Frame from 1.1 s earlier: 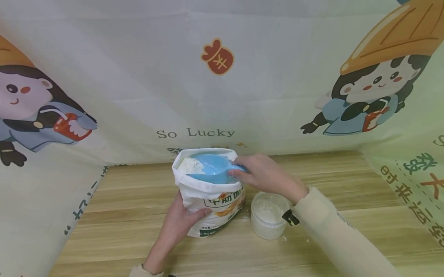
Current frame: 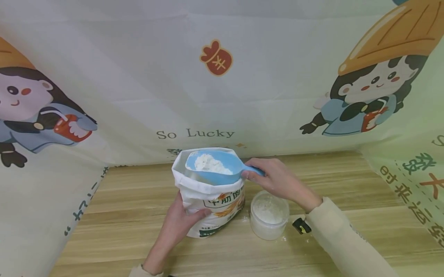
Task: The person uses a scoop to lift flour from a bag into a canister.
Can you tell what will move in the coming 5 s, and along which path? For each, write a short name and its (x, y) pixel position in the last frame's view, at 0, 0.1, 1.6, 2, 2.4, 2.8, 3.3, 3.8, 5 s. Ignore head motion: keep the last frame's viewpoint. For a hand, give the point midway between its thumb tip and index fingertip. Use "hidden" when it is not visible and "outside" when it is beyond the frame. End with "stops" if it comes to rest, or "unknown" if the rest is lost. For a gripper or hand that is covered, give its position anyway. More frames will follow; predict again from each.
blue plastic scoop: (219, 166) (218, 166) (243, 157) (268, 164) (288, 181) (297, 194) (300, 199) (298, 199) (283, 195)
right hand: (236, 171) (235, 171) (260, 163) (282, 172) (301, 184) (309, 191) (311, 196) (307, 194) (296, 179)

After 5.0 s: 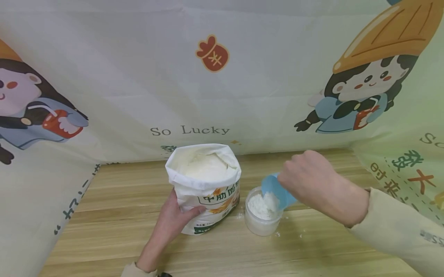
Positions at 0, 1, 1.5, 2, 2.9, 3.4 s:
blue plastic scoop: (277, 192) (280, 185) (290, 187) (311, 180) (302, 196) (301, 197)
right hand: (290, 176) (296, 179) (304, 187) (318, 192) (303, 209) (301, 211)

